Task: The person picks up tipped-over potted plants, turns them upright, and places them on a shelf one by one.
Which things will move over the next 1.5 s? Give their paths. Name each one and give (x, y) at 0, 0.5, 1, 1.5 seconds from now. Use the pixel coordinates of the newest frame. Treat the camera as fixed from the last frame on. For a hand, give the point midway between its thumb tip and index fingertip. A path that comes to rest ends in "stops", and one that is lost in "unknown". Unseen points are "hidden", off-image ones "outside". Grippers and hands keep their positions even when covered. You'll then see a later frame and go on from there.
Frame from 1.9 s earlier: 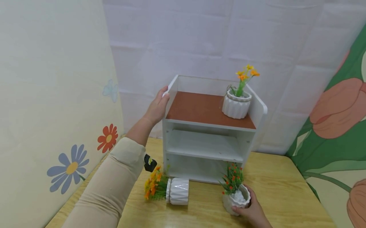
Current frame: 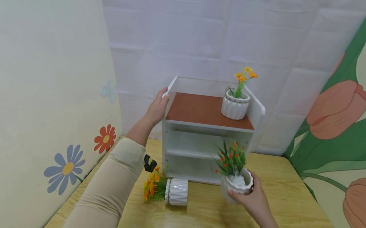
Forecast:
white pot with green grass and small red flowers: (236, 184) (237, 176) (236, 166) (233, 152)
right hand: (232, 180) (232, 172) (231, 162) (229, 148)

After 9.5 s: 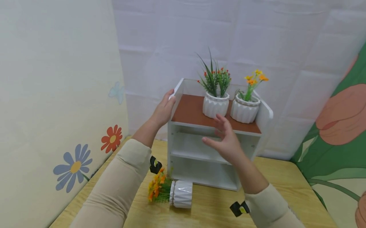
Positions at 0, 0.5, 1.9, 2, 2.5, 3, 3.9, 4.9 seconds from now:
white pot with dense yellow and orange flowers: (176, 193) (176, 193) (176, 193) (176, 193) (175, 193) (174, 193) (174, 193) (185, 188)
right hand: (204, 127) (193, 140) (170, 181) (169, 182) (168, 189) (167, 192) (167, 193) (180, 189)

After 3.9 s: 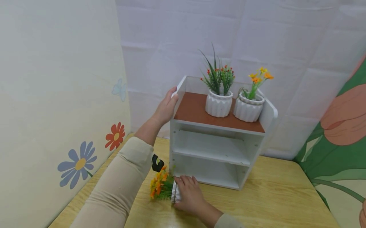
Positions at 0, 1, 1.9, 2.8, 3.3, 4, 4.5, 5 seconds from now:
white pot with dense yellow and orange flowers: (176, 191) (187, 186) (199, 189) (205, 193) (205, 193) (204, 194) (204, 192) (203, 180)
right hand: (169, 191) (182, 187) (195, 188) (201, 191) (201, 193) (199, 193) (198, 190) (197, 176)

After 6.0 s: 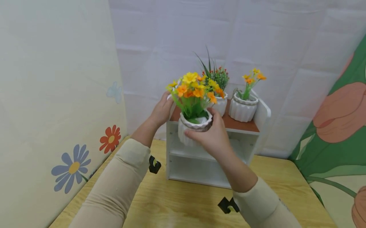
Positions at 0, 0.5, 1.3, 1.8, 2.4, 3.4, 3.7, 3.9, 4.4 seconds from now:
white pot with dense yellow and orange flowers: (195, 124) (192, 110) (189, 101) stops
right hand: (191, 118) (189, 105) (184, 96) (183, 94) (180, 92) (181, 93) (182, 93) (182, 94) (188, 101)

